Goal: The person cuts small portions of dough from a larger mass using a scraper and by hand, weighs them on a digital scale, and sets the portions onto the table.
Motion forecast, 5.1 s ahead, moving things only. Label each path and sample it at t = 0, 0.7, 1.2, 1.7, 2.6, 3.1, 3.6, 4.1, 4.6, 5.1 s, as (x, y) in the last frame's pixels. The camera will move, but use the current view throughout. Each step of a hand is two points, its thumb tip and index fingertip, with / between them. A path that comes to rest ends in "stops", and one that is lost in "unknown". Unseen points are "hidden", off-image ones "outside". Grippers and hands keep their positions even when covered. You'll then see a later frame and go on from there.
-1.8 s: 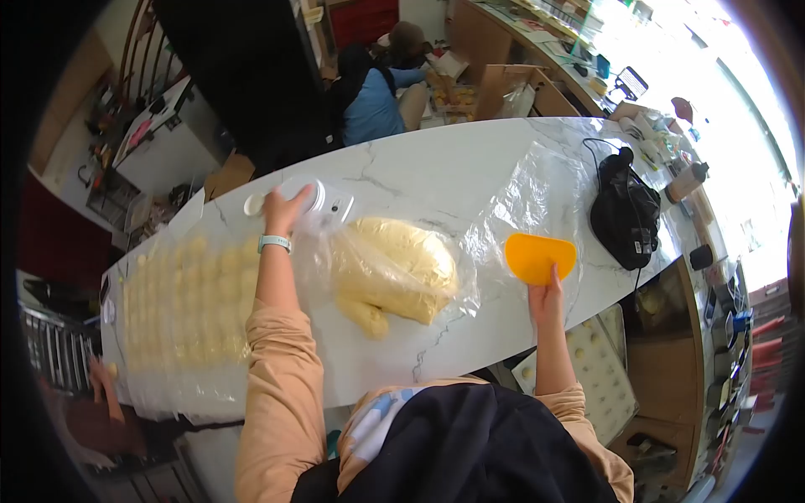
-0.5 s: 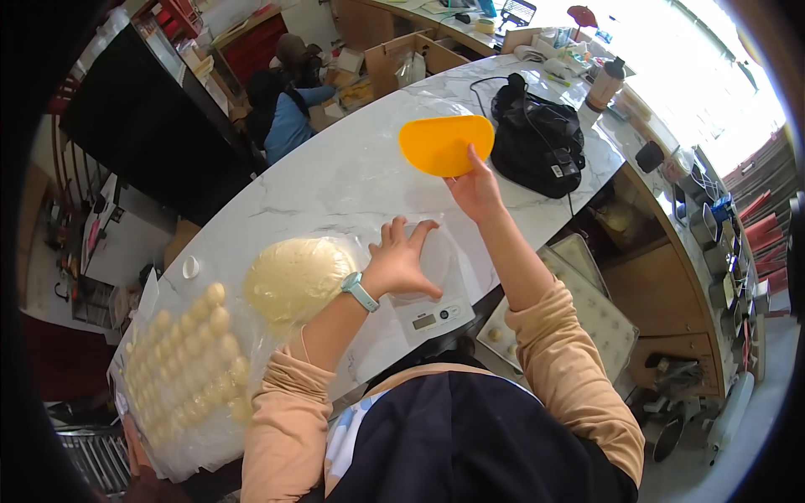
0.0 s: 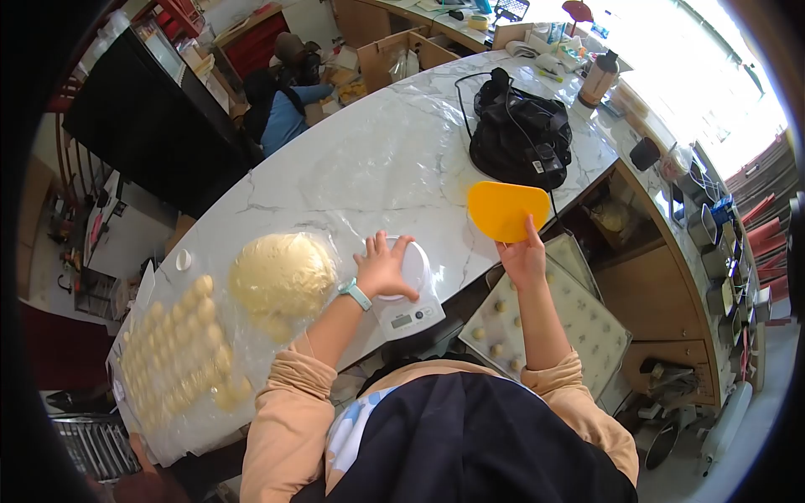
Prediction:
orange plastic dough scraper: (507, 210) (497, 235) (400, 295) (406, 248) (226, 308) (303, 318) (417, 272) (401, 279) (428, 278) (444, 276)
white digital kitchen scale: (402, 284) (389, 268) (383, 268) stops
strip of yellow dough: (273, 326) (273, 326) (273, 326) (273, 326) (266, 326) (279, 344) (323, 333) (302, 347) (302, 347) (322, 329)
left hand: (409, 301)/(408, 242) (407, 284)/(389, 218) (369, 314)/(367, 303) (248, 359)/(242, 343) (258, 319)/(245, 317) (286, 353)/(274, 339) (334, 347)/(315, 332) (318, 298)/(324, 288) (305, 284)/(307, 275) (346, 328)/(337, 311)
right hand: (532, 217)/(519, 208) (521, 242)/(513, 231) (417, 293)/(402, 278) (415, 258)/(416, 249) (242, 310)/(236, 303) (314, 325)/(312, 311) (420, 279)/(433, 263) (407, 284)/(418, 266) (433, 284)/(444, 268) (450, 277)/(462, 263)

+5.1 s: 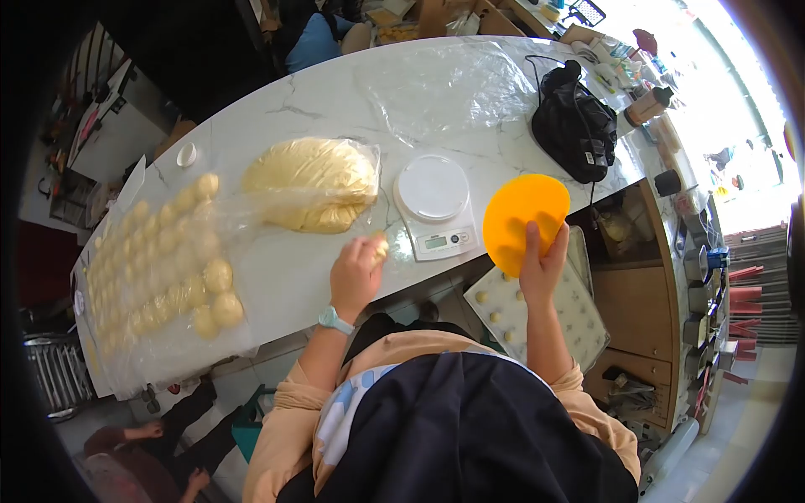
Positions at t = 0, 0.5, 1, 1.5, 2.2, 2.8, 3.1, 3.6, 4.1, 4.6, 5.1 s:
orange plastic dough scraper: (525, 223) (476, 290) (474, 295) (481, 285) (521, 237) (518, 229) (517, 228) (525, 229) (537, 230) (349, 247) (446, 217)
strip of yellow dough: (376, 250) (357, 262) (354, 247) (347, 257) (343, 263) (341, 266) (340, 267) (363, 251) (371, 241) (373, 246) (375, 250)
small dough portion: hidden hidden hidden hidden hidden hidden hidden hidden hidden (348, 279) (382, 234)
left hand: (385, 258)/(381, 237) (371, 296)/(336, 260) (366, 269)/(375, 242) (368, 274)/(375, 248) (373, 278)/(380, 251) unknown
right hand: (533, 225)/(544, 215) (477, 259)/(465, 241) (471, 265)/(458, 239) (488, 253)/(474, 236) (536, 217)/(524, 213) (533, 212)/(522, 209) (533, 211)/(522, 209) (542, 213)/(533, 210) (557, 215)/(546, 211) (358, 253)/(357, 232) (447, 228)/(459, 214)

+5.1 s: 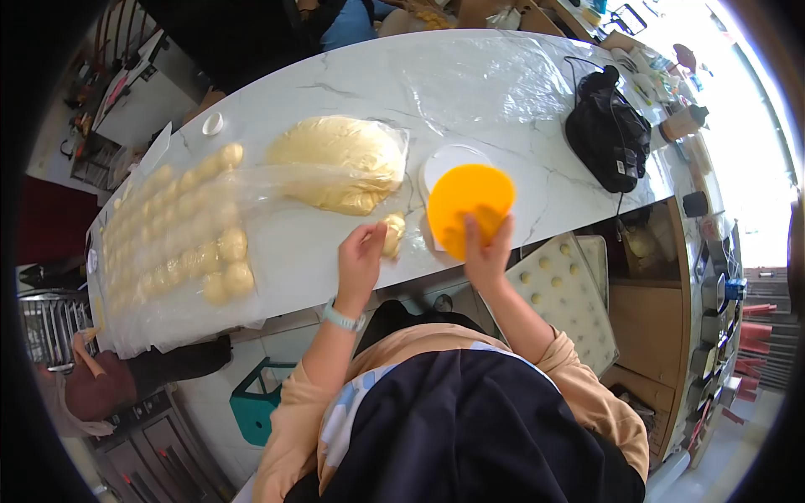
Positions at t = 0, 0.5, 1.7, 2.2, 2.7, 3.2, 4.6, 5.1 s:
orange plastic dough scraper: (469, 209) (595, 242) (540, 221) (584, 234) (331, 229) (496, 188) (604, 223) (343, 220)
small dough portion: (402, 220) (446, 176) (447, 180) (521, 184) stops
left hand: (383, 229)/(389, 232) (385, 245)/(362, 240) (447, 170)/(446, 168) (376, 266)/(366, 237) (343, 274)/(342, 268) (402, 193)/(407, 188) (454, 189)/(448, 157) (369, 262)/(357, 244)
right hand: (468, 220)/(482, 207) (597, 247)/(605, 244) (537, 228)/(556, 224) (582, 241)/(599, 240) (347, 261)/(346, 229) (492, 198)/(515, 188) (608, 222)/(622, 224) (362, 246)/(362, 224)

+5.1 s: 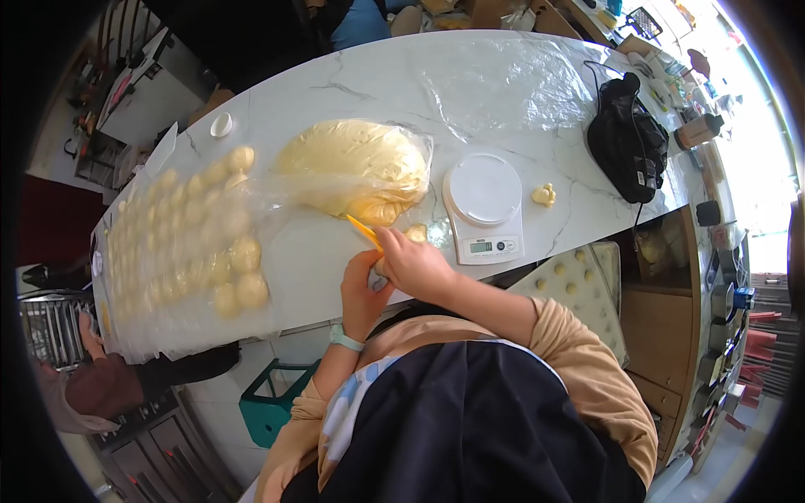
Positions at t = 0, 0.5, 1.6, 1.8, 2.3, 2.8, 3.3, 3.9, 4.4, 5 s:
orange plastic dough scraper: (366, 233) (561, 220) (592, 236) (497, 227) (525, 237) (589, 252) (601, 262) (466, 247) (445, 247) (595, 262)
strip of yellow dough: (414, 236) hidden hidden (433, 246) (433, 246) (433, 246) (421, 247) (410, 248) (408, 254) (422, 246)
small dough portion: hidden (462, 183) (478, 208) (438, 264) (451, 184) (480, 183) stops
left hand: (392, 275)/(379, 257) (451, 168)/(474, 177) (489, 220)/(496, 200) (446, 271)/(448, 255) (438, 169)/(450, 172) (447, 259)/(446, 247) (429, 263)/(433, 245) (410, 273)/(393, 267) (407, 264)/(397, 260) (472, 183)/(469, 170)
right hand: (386, 261)/(386, 238) (559, 228)/(582, 218) (589, 243)/(609, 235) (499, 240)/(518, 212) (521, 248)/(545, 235) (586, 260)/(607, 252) (598, 269)/(618, 262) (471, 267)/(485, 234) (447, 265)/(460, 242) (593, 267)/(611, 263)

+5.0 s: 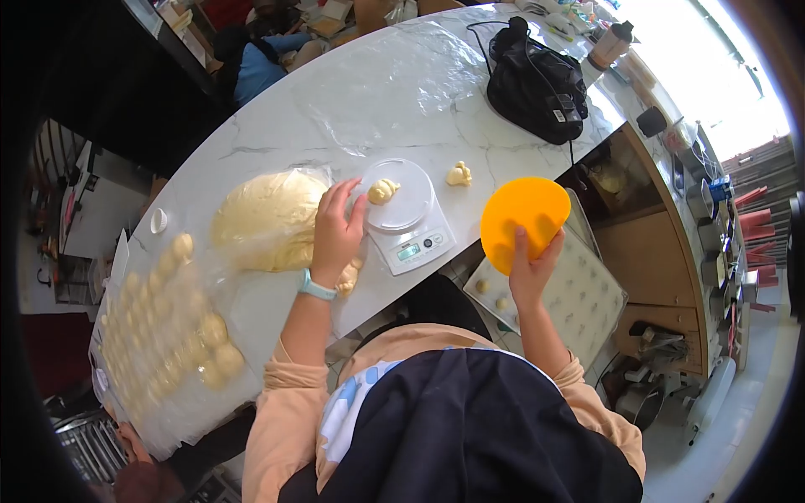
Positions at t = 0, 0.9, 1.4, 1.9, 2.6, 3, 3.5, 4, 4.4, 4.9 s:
orange plastic dough scraper: (523, 223) (441, 225) (348, 277) (458, 206) (304, 287) (468, 214) (537, 217) (569, 222) (327, 246) (434, 211)
small dough portion: hidden hidden (336, 306) (383, 199) (383, 199) (383, 199) (393, 184) (448, 146) stops
small dough portion: hidden hidden hidden hidden hidden hidden hidden hidden (344, 281) (356, 228)
left hand: (365, 197)/(360, 185) (351, 280)/(329, 265) (333, 297)/(329, 293) (356, 261)/(335, 249) (332, 303)/(326, 300) (350, 254)/(344, 252) (407, 180)/(398, 163) (394, 151)/(388, 147) (353, 289)/(338, 273) (316, 225)/(346, 213)
right hand: (523, 230)/(543, 217) (447, 239)/(458, 211) (362, 288)/(357, 266) (449, 221)/(471, 199) (332, 304)/(319, 286) (463, 232)/(486, 210) (532, 229)/(555, 216) (567, 231)/(588, 222) (351, 265)/(340, 235) (429, 225)/(449, 206)

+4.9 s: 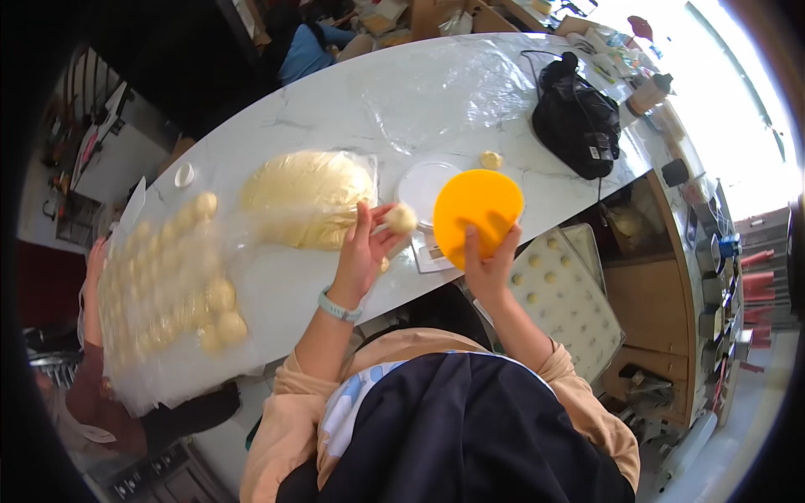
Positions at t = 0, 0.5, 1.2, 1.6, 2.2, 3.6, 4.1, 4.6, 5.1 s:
orange plastic dough scraper: (478, 216) (538, 232) (357, 262) (547, 222) (591, 227) (378, 155) (236, 182) (222, 193) (222, 217)
clear plastic dough cover: (304, 196) (304, 196) (304, 196) (304, 196) (304, 196) (274, 193) (182, 201) stops
strip of yellow dough: (384, 264) (383, 268) (384, 272) (384, 274) (387, 270) hidden hidden hidden (405, 182)
small dough portion: (400, 219) (421, 195) (421, 195) (434, 170) (478, 136) hidden hidden hidden hidden
left hand: (363, 207)/(391, 203) (385, 274)/(382, 262) (373, 287)/(364, 265) (440, 186)/(435, 163) (396, 270)/(391, 259) (333, 173)/(342, 154) (244, 199)/(249, 193) (253, 234)/(250, 222) (272, 265)/(253, 251)
right hand: (471, 228)/(493, 214) (535, 240)/(556, 231) (372, 286)/(373, 250) (540, 234)/(566, 222) (592, 232)/(609, 230) (380, 178)/(404, 138) (229, 180)/(225, 164) (240, 202)/(227, 182) (245, 224)/(231, 204)

